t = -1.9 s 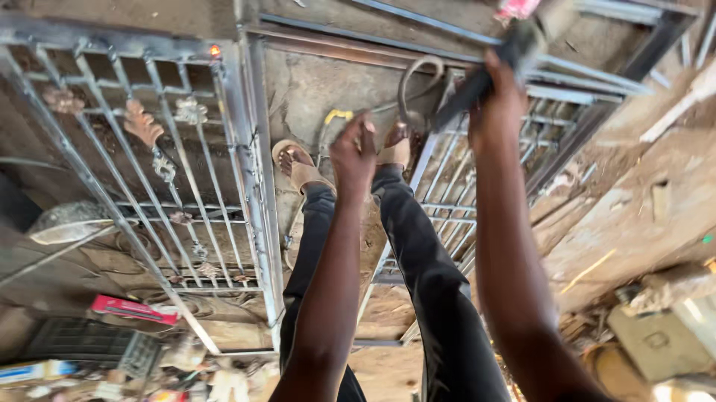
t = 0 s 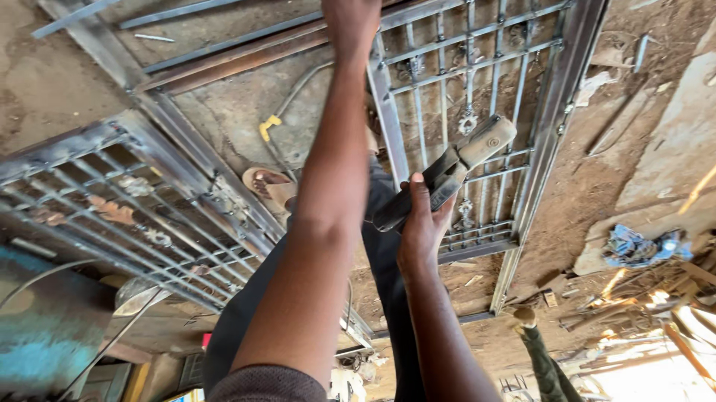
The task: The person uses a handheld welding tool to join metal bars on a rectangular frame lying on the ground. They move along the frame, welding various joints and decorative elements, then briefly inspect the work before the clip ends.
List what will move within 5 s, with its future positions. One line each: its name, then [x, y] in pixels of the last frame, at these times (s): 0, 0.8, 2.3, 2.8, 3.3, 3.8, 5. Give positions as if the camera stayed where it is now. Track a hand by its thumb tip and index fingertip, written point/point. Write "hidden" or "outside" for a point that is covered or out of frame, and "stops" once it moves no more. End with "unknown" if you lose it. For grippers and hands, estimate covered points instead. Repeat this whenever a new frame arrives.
welding electrode holder: [447, 173] [343, 209] [290, 213] [328, 194] [312, 164] [309, 163] [293, 157]
welding rod: hidden [283, 266] [171, 274] hidden hidden hidden hidden
welding cable with yellow tape: [268, 125] [211, 171] [249, 184] [248, 157] [261, 131] [259, 138] [250, 145]
right hand: [418, 179]/[441, 167] [339, 265]/[321, 201] [300, 250]/[293, 221] [309, 237]/[336, 179] [307, 183]/[319, 140] [301, 167]/[324, 127] [290, 142]/[311, 114]

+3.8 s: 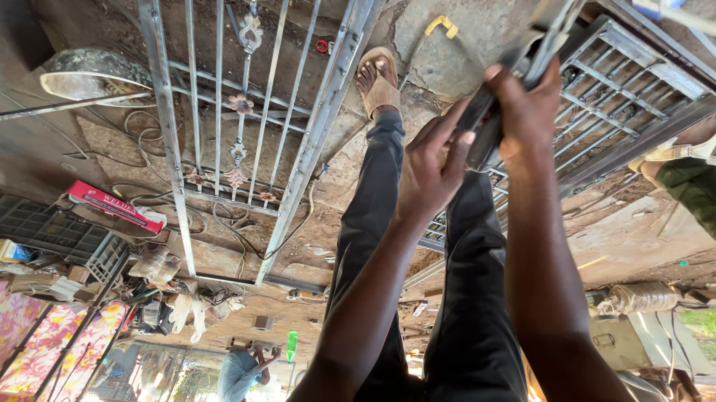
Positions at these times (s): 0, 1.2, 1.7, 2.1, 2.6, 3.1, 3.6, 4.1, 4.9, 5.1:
welding electrode holder: [520, 73] [513, 57] [491, 56] [496, 56] [498, 54] [496, 52] stops
welding cable with yellow tape: [442, 25] [421, 27] [429, 21] [427, 23] [422, 30] [422, 32] [424, 35] [425, 33] [424, 37] [423, 39]
left hand: [466, 132]/[464, 96] [477, 122]/[466, 84] [458, 123]/[446, 96] [464, 122]/[451, 94] [465, 122]/[449, 95] [463, 122]/[448, 94] [464, 120]/[451, 92] [463, 119]/[450, 92] [463, 116]/[452, 88] [467, 114]/[452, 89]
right hand: [487, 76]/[520, 49] [498, 43]/[510, 31] [452, 90]/[490, 44] [454, 90]/[504, 33] [455, 88]/[499, 36] [455, 88]/[494, 37] stops

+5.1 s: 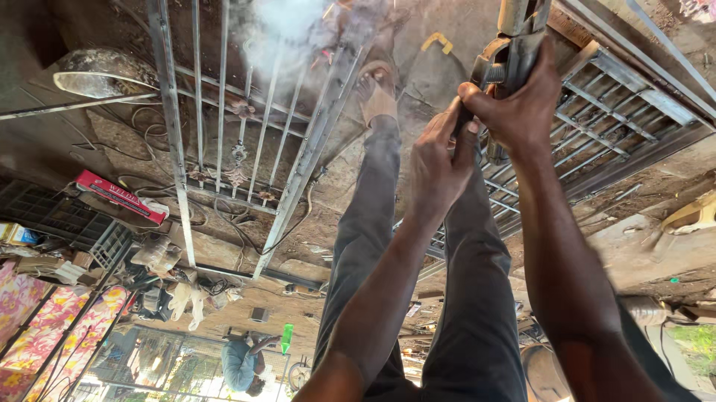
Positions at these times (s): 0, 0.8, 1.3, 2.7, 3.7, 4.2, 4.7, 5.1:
welding electrode holder: [512, 56] [501, 23] outside outside outside outside outside outside
welding cable with yellow tape: [437, 40] [434, 45] [551, 54] [498, 4] [449, 64] [444, 67] [441, 62] [437, 62]
left hand: [477, 120]/[463, 93] [478, 131]/[439, 86] [453, 105]/[374, 57] [444, 85]/[368, 60] [458, 74]/[383, 42] [454, 71]/[381, 43] stops
right hand: [469, 87]/[511, 47] [442, 69]/outside [364, 21]/outside outside outside outside outside outside

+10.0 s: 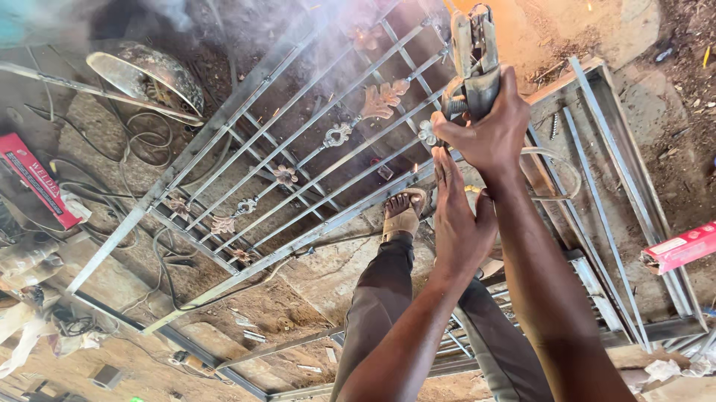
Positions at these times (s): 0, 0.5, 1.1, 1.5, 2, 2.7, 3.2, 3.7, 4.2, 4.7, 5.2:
welding electrode holder: [475, 73] [481, 77] [479, 80] [475, 79] [507, 89] [573, 246] [528, 312] [486, 311] [487, 318] [464, 297] [365, 279]
welding rod: hidden hidden hidden hidden [504, 9] [572, 153] [497, 229] [446, 251] [442, 255] [426, 237] [322, 229]
welding cable with yellow tape: [474, 189] [476, 191] [476, 194] [475, 192] [478, 199] [473, 209] [470, 248] [454, 263] [431, 261] [430, 253] [357, 299]
left hand: [482, 195]/[440, 152] [485, 195]/[444, 153] [482, 199]/[440, 156] [484, 198]/[441, 153] [482, 205]/[441, 156] [516, 279]/[514, 259] [501, 337]/[496, 326] [480, 346]/[475, 333] [483, 345]/[478, 335] [456, 341]/[454, 327] [380, 341]/[343, 308]
right hand: [442, 107]/[478, 80] [448, 112]/[486, 88] [444, 111]/[482, 87] [442, 114]/[479, 89] [467, 120]/[527, 75] [527, 257]/[598, 241] [488, 324]/[518, 305] [458, 341]/[476, 320] [468, 345]/[479, 319] [470, 317]/[471, 295] [371, 301]/[369, 282]

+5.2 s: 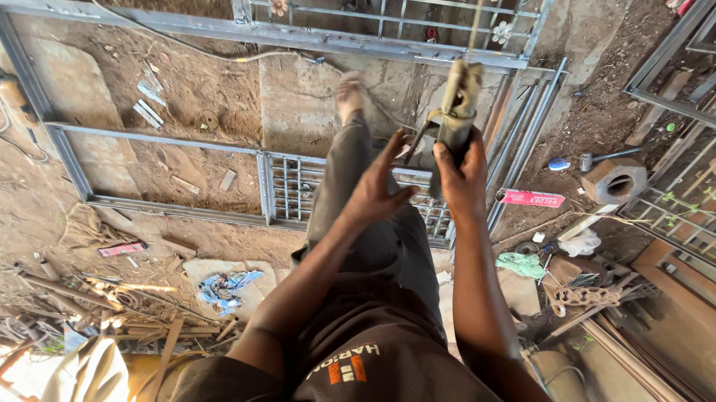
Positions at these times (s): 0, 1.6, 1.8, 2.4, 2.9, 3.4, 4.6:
welding electrode holder: [455, 121] hidden hidden hidden hidden hidden outside
welding rod: [475, 27] hidden hidden hidden hidden hidden outside
welding cable with yellow tape: [412, 134] outside outside outside outside hidden outside
left hand: [419, 189]/[398, 132] [450, 134]/[445, 137] [443, 130]/[437, 130] [540, 156]/[535, 163] [497, 142]/[491, 144] [480, 140]/[473, 139] [595, 71]/[588, 71]

